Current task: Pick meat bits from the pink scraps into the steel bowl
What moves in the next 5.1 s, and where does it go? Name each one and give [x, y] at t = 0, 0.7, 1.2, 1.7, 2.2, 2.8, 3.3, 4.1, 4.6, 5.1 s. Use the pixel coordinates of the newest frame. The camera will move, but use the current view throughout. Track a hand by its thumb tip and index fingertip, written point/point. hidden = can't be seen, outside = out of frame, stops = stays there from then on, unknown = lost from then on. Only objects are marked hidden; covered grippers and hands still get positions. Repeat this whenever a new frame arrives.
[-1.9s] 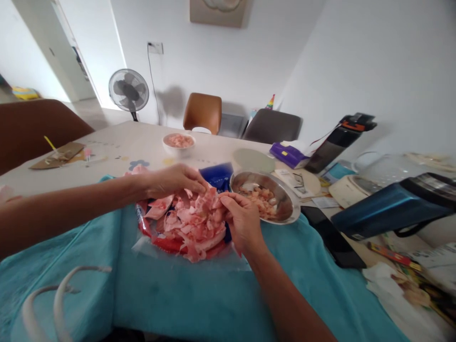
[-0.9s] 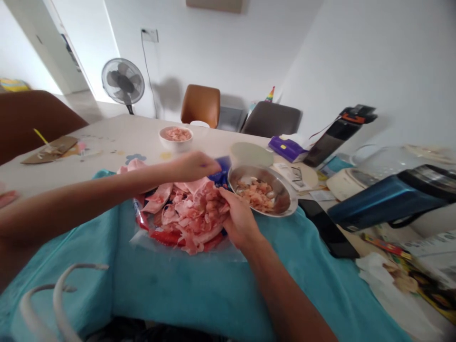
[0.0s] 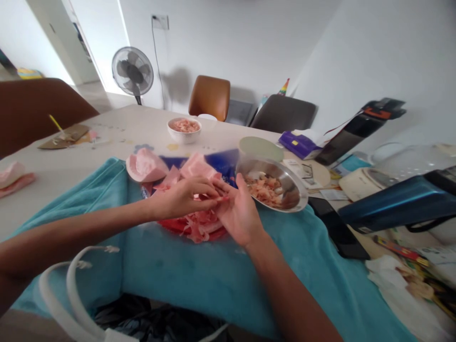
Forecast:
small ragged pink scrap: [221, 197] [209, 184] [204, 192] [206, 199] [204, 199] [205, 193] [201, 190] [200, 193] [199, 198] [199, 199]
left hand: [219, 204]/[222, 203] [202, 187]/[203, 187] [202, 196]/[204, 191] [200, 203]/[206, 199] [200, 202]/[199, 202] [200, 196]/[198, 195] [197, 187]/[198, 189] [201, 195]/[200, 195] [196, 201]/[194, 202] [194, 203]/[194, 203]
right hand: [238, 168]/[213, 182] [220, 185]/[215, 182] [208, 193]/[202, 192] [212, 199]/[207, 203] [206, 200]/[201, 205] [215, 191]/[210, 193] [208, 196]/[204, 187] [207, 190]/[207, 188] [200, 194]/[201, 197] [198, 198]/[202, 201]

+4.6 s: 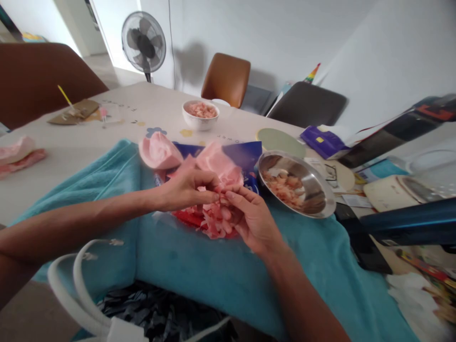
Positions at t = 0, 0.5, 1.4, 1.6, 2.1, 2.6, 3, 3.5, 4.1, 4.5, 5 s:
left hand: [219, 198]/[215, 199] [214, 199]/[214, 199] [220, 200]/[216, 202] [220, 186]/[216, 194] [222, 191]/[219, 190] [214, 195]/[217, 195] [210, 196]/[221, 195] [209, 196]/[215, 200] [215, 202]/[222, 200] [225, 200]/[228, 192] [224, 197]/[223, 198]
right hand: [225, 192]/[224, 194] [223, 196]/[225, 199] [220, 207]/[226, 205] [225, 195]/[231, 196] [224, 192]/[228, 188] [219, 193]/[226, 194] [221, 195]/[224, 196] [224, 198]/[225, 201] [233, 199]/[240, 201] [237, 195]/[242, 199] [234, 198]/[237, 201]

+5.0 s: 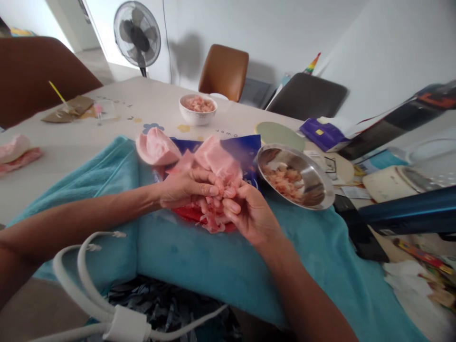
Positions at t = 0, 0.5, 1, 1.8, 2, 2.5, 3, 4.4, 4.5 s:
small ragged pink scrap: [223, 191] [220, 187] [222, 189] [224, 190] [224, 188] [223, 188] [234, 186] stops
left hand: [222, 191]/[221, 192] [219, 183]/[221, 187] [221, 187]/[221, 189] [225, 191]/[227, 187] [223, 188]/[224, 187] [220, 185]/[222, 186] [212, 175]/[213, 174] unknown
right hand: [232, 192]/[235, 195] [221, 190]/[224, 186] [224, 192]/[221, 196] [228, 190]/[225, 197] [227, 189]/[226, 196] [224, 189]/[226, 193] [239, 183]/[244, 190] stops

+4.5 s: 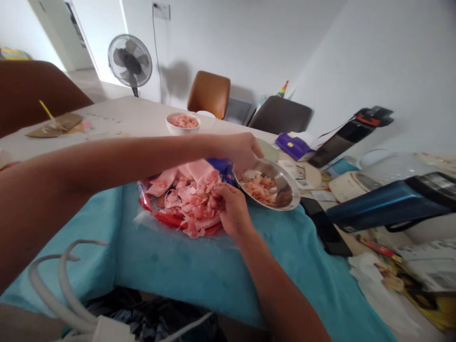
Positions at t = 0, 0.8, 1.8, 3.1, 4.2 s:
small ragged pink scrap: [212, 192] [211, 187] [208, 192] [206, 191] [201, 196]
right hand: [214, 187]/[217, 192] [213, 183]/[212, 185] [206, 194]/[206, 194] [208, 189]/[207, 192] [202, 199]/[208, 201]

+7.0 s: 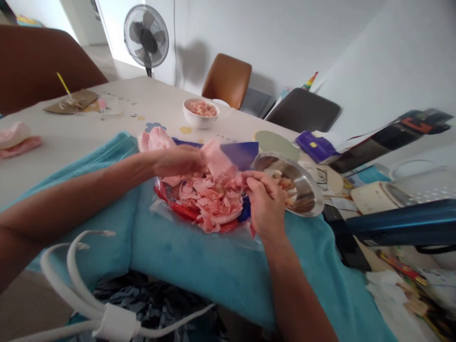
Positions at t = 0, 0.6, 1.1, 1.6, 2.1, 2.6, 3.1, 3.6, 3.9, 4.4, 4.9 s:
large pale pink piece: [217, 160] [217, 160] [217, 160] [217, 160] [217, 160] [217, 160] [214, 156] [217, 166] [212, 159] [209, 148] [212, 152]
small ragged pink scrap: [242, 180] [243, 179] [229, 186] [230, 186] [229, 184] [232, 181] [236, 177] hidden hidden hidden hidden
left hand: [208, 167]/[205, 163] [203, 147]/[202, 150] unknown
right hand: [247, 177]/[242, 175] [250, 177]/[238, 179] [228, 187]/[223, 195] [229, 186]/[224, 194] [230, 186]/[226, 195] [234, 184]/[228, 186] [241, 185]/[233, 179] [239, 180]/[239, 171] [226, 180]/[228, 170] [220, 158]/[218, 154] [232, 149]/[224, 157]

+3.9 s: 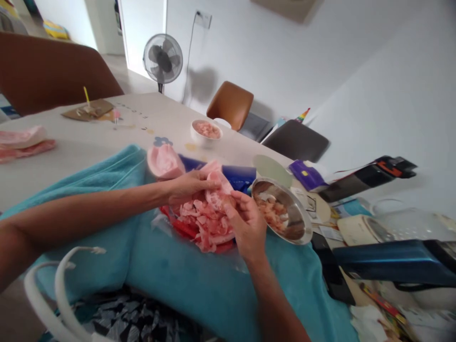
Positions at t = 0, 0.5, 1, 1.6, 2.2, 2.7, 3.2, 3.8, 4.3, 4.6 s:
large pale pink piece: [217, 185] [214, 173] [216, 176] [216, 173] [217, 173] [214, 167] [218, 178] [220, 184] [219, 182] [218, 181]
left hand: [226, 184]/[219, 189] [213, 164]/[214, 173] [211, 166]/[213, 178] [206, 165]/[212, 176] [213, 170]/[217, 182] [218, 174]/[220, 186] [213, 173]/[214, 179] [213, 182]/[211, 185] [217, 188]/[215, 188] [218, 195]/[217, 194]
right hand: [226, 203]/[229, 194] [222, 182]/[221, 177] [234, 174]/[225, 180] [227, 185]/[222, 181] [230, 182]/[227, 184] [221, 185]/[214, 185] [298, 175]/[292, 175] [290, 198]/[289, 193] [229, 200]/[223, 195] [223, 201]/[221, 199]

